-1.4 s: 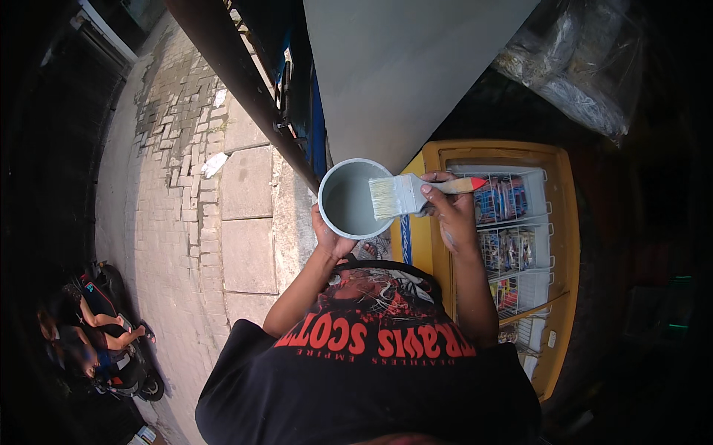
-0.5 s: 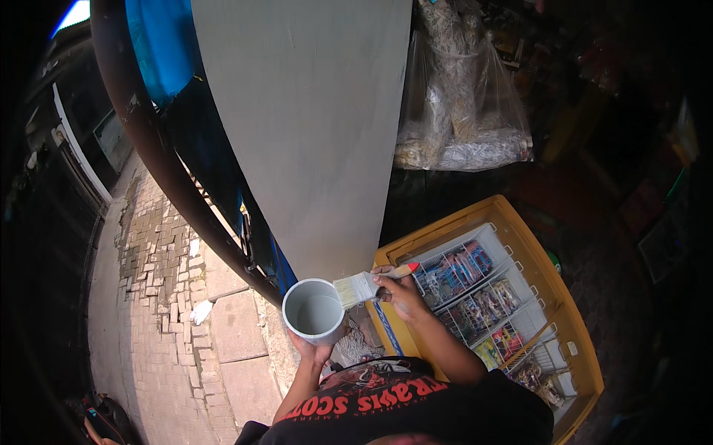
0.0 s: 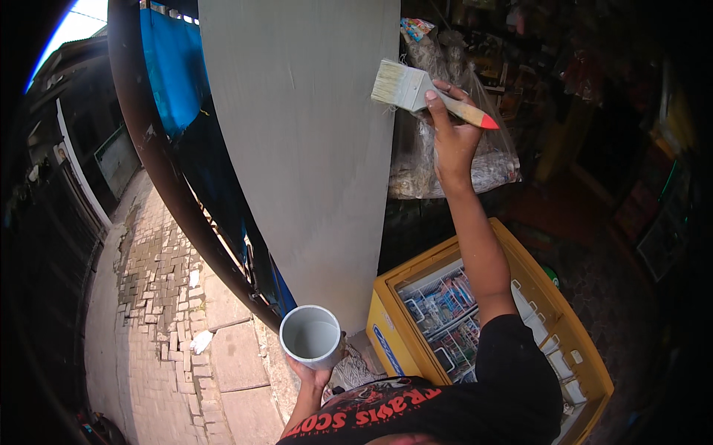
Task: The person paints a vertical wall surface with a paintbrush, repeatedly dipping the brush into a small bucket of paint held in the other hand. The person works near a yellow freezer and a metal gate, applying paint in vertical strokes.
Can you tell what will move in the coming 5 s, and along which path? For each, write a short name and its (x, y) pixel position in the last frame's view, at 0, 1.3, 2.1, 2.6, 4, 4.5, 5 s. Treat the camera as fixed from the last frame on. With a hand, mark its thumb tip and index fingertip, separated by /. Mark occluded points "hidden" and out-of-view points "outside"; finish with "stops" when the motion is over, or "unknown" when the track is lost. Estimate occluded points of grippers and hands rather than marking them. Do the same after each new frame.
paintbrush with red-tipped wooden handle: (428, 95) hidden hidden hidden hidden hidden (398, 122)
right hand: (428, 96)/(435, 82) outside outside (418, 1)/outside outside outside (391, 118)/(394, 108)

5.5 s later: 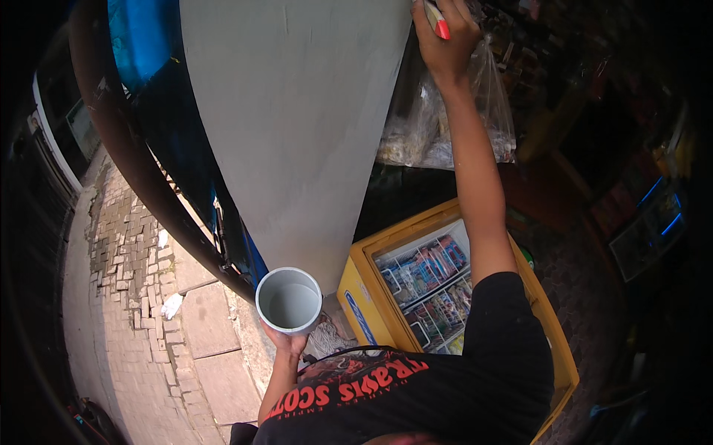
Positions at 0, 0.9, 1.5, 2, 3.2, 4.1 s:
paintbrush with red-tipped wooden handle: (430, 11) (429, 45) (412, 98) (409, 118) (399, 89) (376, 125)
right hand: (424, 3)/outside (420, 43)/(425, 33) (406, 101)/(407, 91) (402, 119)/(404, 108) (398, 94)/(404, 94) (369, 130)/(372, 130)

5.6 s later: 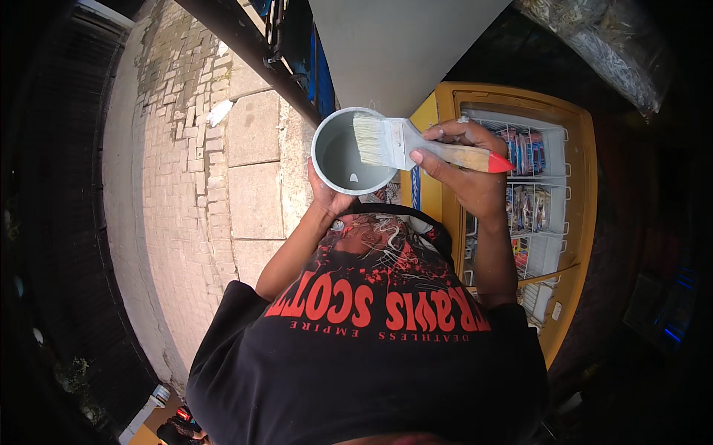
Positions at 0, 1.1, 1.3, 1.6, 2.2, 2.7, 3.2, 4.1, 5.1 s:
small paint bucket: (355, 151) (337, 139) (346, 120) (350, 129) (335, 133) (347, 142) (353, 140) (339, 138) (328, 139)
paintbrush with red-tipped wooden handle: (421, 148) (374, 139) (373, 137) (418, 134) (410, 130) (422, 133) (364, 156) (415, 137) (410, 129)
left hand: (312, 149)/(352, 138) (319, 134)/(354, 129) (328, 121)/(363, 118) (329, 122)/(363, 118) (313, 133)/(353, 122) (314, 133)/(358, 125) (310, 142)/(348, 127) (300, 140)/(343, 120) (293, 148)/(329, 130)
right hand: (415, 156)/(423, 134) (376, 162)/(370, 142) (370, 162)/(369, 139) (410, 139)/(416, 123) (414, 125)/(420, 116) (423, 130)/(424, 122) (362, 159)/(366, 144) (420, 134)/(425, 125) (417, 126)/(419, 117)

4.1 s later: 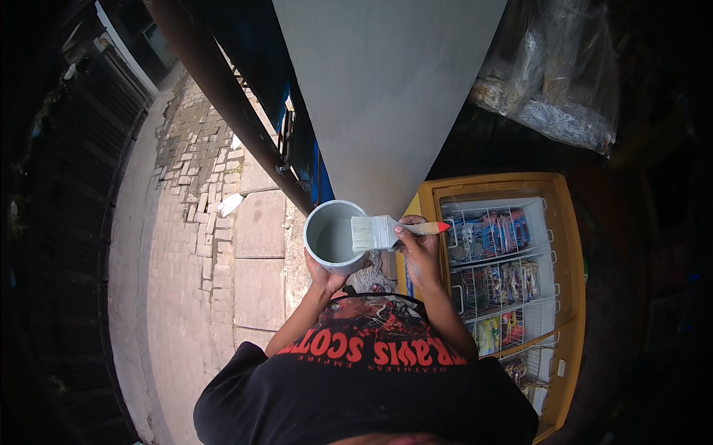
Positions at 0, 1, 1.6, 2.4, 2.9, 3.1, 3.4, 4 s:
small paint bucket: (336, 236) (328, 237) (305, 240) (293, 212) (294, 206) stops
paintbrush with red-tipped wooden handle: (396, 231) (392, 226) (426, 150) (435, 128) (412, 162) (443, 122) (436, 139) (451, 129)
left hand: (304, 236)/(340, 221) (298, 243)/(328, 229) (279, 245)/(313, 228) (274, 206)/(310, 202) (277, 200)/(310, 199) (279, 197)/(313, 196) (277, 195)/(312, 194) (280, 193)/(317, 191)
right hand: (399, 229)/(403, 221) (396, 222)/(398, 215) (429, 152)/(437, 146) (434, 129)/(440, 126) (412, 157)/(418, 156) (440, 127)/(447, 125) (437, 138)/(441, 137) (453, 125)/(460, 126)

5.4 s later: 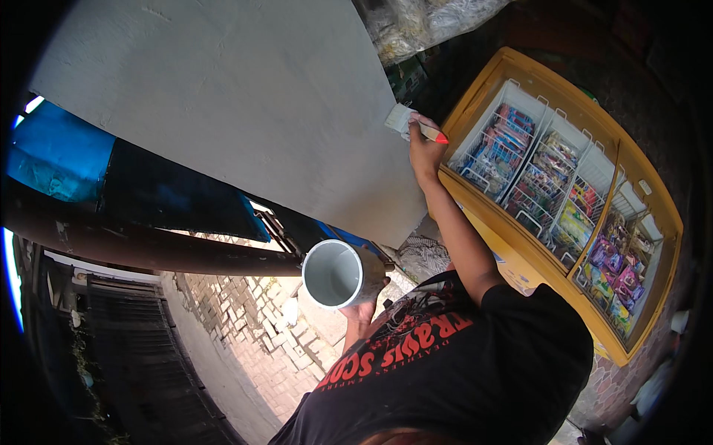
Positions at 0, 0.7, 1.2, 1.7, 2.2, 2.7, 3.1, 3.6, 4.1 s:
small paint bucket: (339, 274) (337, 276) (337, 277) (338, 269) (339, 281) (335, 287) (336, 291) (336, 283) (339, 284)
paintbrush with red-tipped wooden handle: (413, 123) (420, 126) (417, 143) outside (384, 85) (375, 101) (390, 126) (376, 82) (420, 158)
right hand: (411, 118)/(411, 113) (419, 121)/(420, 114) (416, 135)/(416, 131) outside (386, 92)/(387, 86) (365, 98)/(363, 94) (391, 127)/(392, 125) (371, 83)/(368, 78) (414, 155)/(412, 153)

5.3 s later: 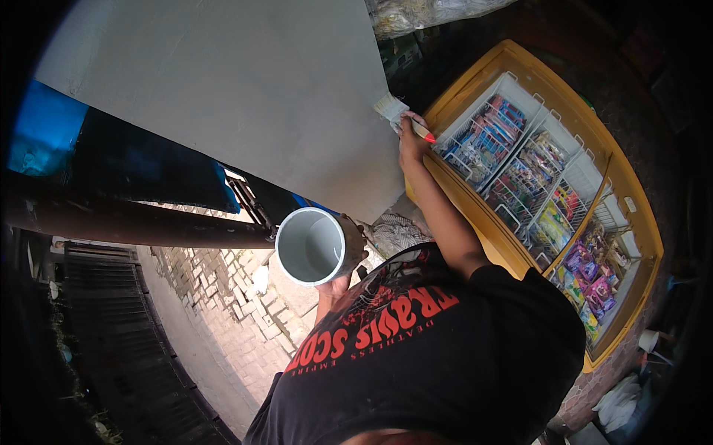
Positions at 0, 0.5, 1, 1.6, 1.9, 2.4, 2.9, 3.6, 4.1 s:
small paint bucket: (316, 246) (321, 248) (308, 250) (278, 253) (284, 258) (303, 261) (326, 264) (322, 271) (317, 277)
paintbrush with red-tipped wooden handle: (403, 117) (357, 64) (364, 96) (371, 114) (367, 111) (348, 82) (377, 117) (376, 123) (379, 147)
left hand: (299, 251)/(329, 223) (309, 249)/(336, 217) (302, 255)/(321, 218) (279, 257)/(296, 221) (282, 262)/(299, 224) (292, 267)/(310, 234) (301, 270)/(329, 248) (296, 278)/(321, 257) (293, 287)/(318, 263)
right hand: (403, 114)/(408, 112) (354, 71)/(356, 70) (355, 99)/(360, 95) (364, 119)/(371, 113) (361, 115)/(368, 111) (346, 94)/(351, 90) (372, 112)/(369, 110) (366, 115)/(367, 109) (376, 145)/(379, 138)

